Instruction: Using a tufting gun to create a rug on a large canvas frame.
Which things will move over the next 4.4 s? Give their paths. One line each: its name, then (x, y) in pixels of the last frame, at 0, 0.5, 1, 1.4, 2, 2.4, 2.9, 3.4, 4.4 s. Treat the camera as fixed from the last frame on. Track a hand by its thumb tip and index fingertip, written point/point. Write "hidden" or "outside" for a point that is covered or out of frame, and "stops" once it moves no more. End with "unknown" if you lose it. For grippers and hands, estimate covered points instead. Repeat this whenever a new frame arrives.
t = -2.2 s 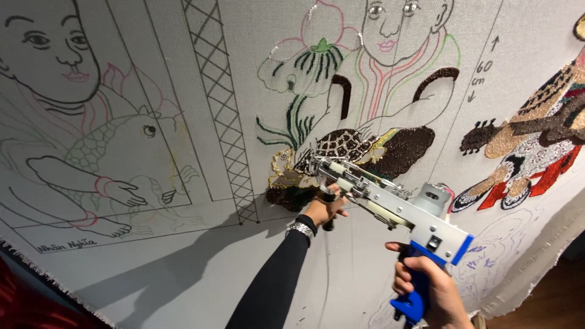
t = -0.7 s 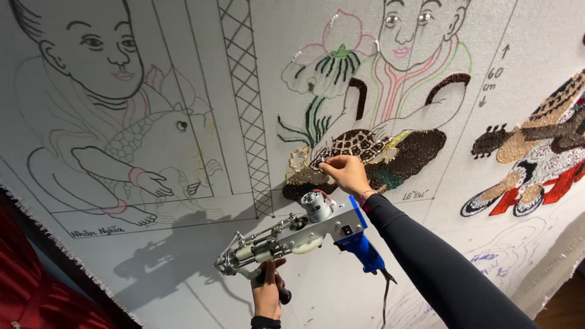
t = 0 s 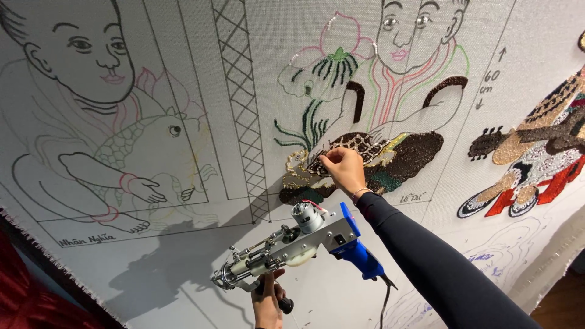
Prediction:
silver and blue tufting gun: (294, 249) (299, 256) (317, 245) (371, 236) (436, 228) (468, 230) (470, 219) (468, 208) (462, 205)
left hand: (269, 272)/(274, 269) (269, 277)/(275, 277) (281, 270)/(287, 275) (316, 249)/(326, 255) (372, 220)/(369, 224) (397, 220)/(390, 213) (399, 204)/(392, 212) (394, 200)/(391, 205) (394, 198)/(390, 203)
right hand: (321, 157)/(327, 158) (326, 180)/(330, 179) (405, 229)/(365, 236) (413, 259)/(404, 266) (462, 265)/(456, 268) (491, 271)/(481, 272) (495, 261)/(486, 262) (489, 244)/(482, 247) (481, 239)/(476, 243)

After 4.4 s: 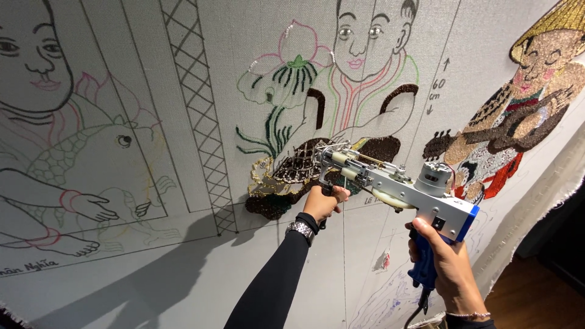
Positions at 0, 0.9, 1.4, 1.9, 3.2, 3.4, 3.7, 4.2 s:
silver and blue tufting gun: (404, 194) (363, 179) (378, 177) (369, 177) (368, 176) (378, 174) (408, 171) (428, 176)
left hand: (348, 192)/(345, 198) (330, 174)/(327, 184) (331, 173)/(325, 180) (327, 168)/(319, 180) (324, 165)/(322, 172) (332, 167)/(330, 171) (348, 171)/(351, 172) (327, 154)/(325, 165)
right hand: (417, 222)/(416, 226) (366, 214)/(373, 209) (382, 207)/(378, 214) (374, 210)/(383, 222) (374, 210)/(382, 215) (386, 207)/(386, 208) (427, 198)/(408, 199) (445, 206)/(423, 208)

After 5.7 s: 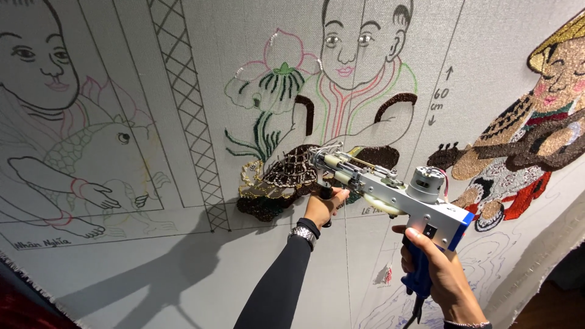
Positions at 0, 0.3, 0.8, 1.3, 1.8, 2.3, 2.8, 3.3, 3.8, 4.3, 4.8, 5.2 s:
silver and blue tufting gun: (400, 201) (397, 198) (370, 186) (377, 183) (364, 185) (365, 184) (381, 187) (427, 194) (442, 201) (431, 201) (422, 202) (418, 216)
left hand: (347, 192)/(347, 194) (345, 191)/(344, 193) (333, 181)/(334, 184) (335, 181)/(331, 185) (328, 178)/(320, 186) (327, 174)/(324, 177) (339, 181)/(337, 176) (357, 184)/(360, 190) (314, 149)/(305, 149) (316, 164)/(315, 168) (366, 196)/(360, 189) (362, 209)/(360, 218)
right hand: (410, 232)/(396, 232) (405, 228)/(391, 229) (372, 222)/(381, 230) (374, 214)/(377, 221) (365, 219)/(373, 210) (365, 218)/(373, 206) (387, 223)/(394, 224) (445, 227)/(427, 223) (457, 234)/(438, 230) (444, 234)/(426, 229) (438, 235)/(423, 230) (435, 249)/(422, 244)

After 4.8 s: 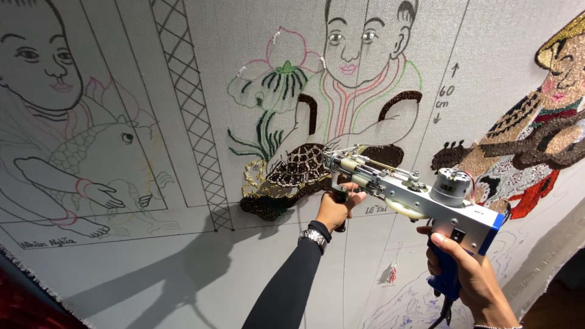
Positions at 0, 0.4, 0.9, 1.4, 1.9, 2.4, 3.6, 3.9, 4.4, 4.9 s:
silver and blue tufting gun: (420, 203) (417, 216) (409, 226) (399, 228) (391, 224) (384, 219) (362, 207) (358, 207) (358, 207) (368, 210)
left hand: (365, 196)/(359, 189) (361, 209)/(359, 218) (357, 217)/(346, 221) (345, 216)/(342, 226) (334, 213)/(336, 216) (332, 215)/(332, 218) (324, 198)/(321, 200) (323, 196)/(322, 198) (321, 195)/(320, 196) (326, 197)/(324, 193)
right hand: (435, 236)/(421, 231) (433, 250)/(420, 246) (419, 260)/(410, 255) (407, 263)/(398, 258) (399, 259)/(389, 255) (393, 252)/(383, 251) (359, 239)/(362, 248) (355, 240)/(359, 252) (353, 239)/(358, 252) (363, 241)/(368, 252)

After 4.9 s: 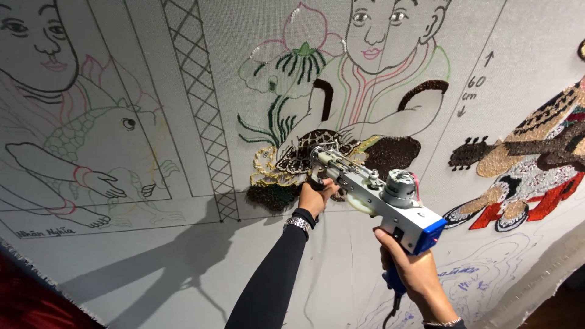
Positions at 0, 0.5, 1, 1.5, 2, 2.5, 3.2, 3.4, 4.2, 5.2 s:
silver and blue tufting gun: (382, 201) (416, 208) (410, 210) (394, 201) (372, 199) (378, 203) (415, 216) (414, 214) (396, 213) (366, 211)
left hand: (337, 186)/(334, 182) (350, 193)/(353, 193) (356, 201)/(353, 201) (350, 196)/(347, 195) (333, 189)/(329, 193) (333, 185)/(331, 186) (356, 199)/(357, 198) (358, 203)/(356, 204) (350, 203)/(347, 202) (320, 190)/(311, 201)
right hand: (379, 234)/(383, 245) (426, 246)/(410, 241) (422, 248)/(407, 244) (402, 236)/(396, 240) (366, 235)/(370, 242) (370, 236)/(373, 244) (425, 254)/(408, 249) (426, 255)/(408, 251) (401, 250)/(392, 251) (354, 242)/(354, 252)

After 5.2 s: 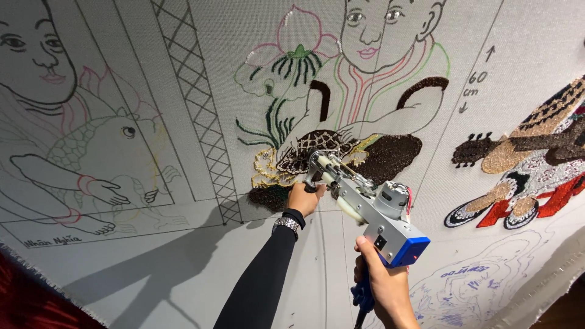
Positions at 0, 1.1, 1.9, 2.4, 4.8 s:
silver and blue tufting gun: (373, 208) (412, 222) (311, 243) (303, 256) (312, 235)
white yarn strand: (363, 260) (363, 260) hidden hidden (559, 83)
left hand: (326, 187)/(318, 199) (354, 204)/(353, 208) (264, 252)/(268, 259) (263, 269)/(266, 272) (271, 254)/(270, 247)
right hand: (360, 240)/(360, 250) (421, 264)/(406, 260) (335, 171)/(333, 174) (318, 158)/(323, 160) (499, 48)/(497, 40)

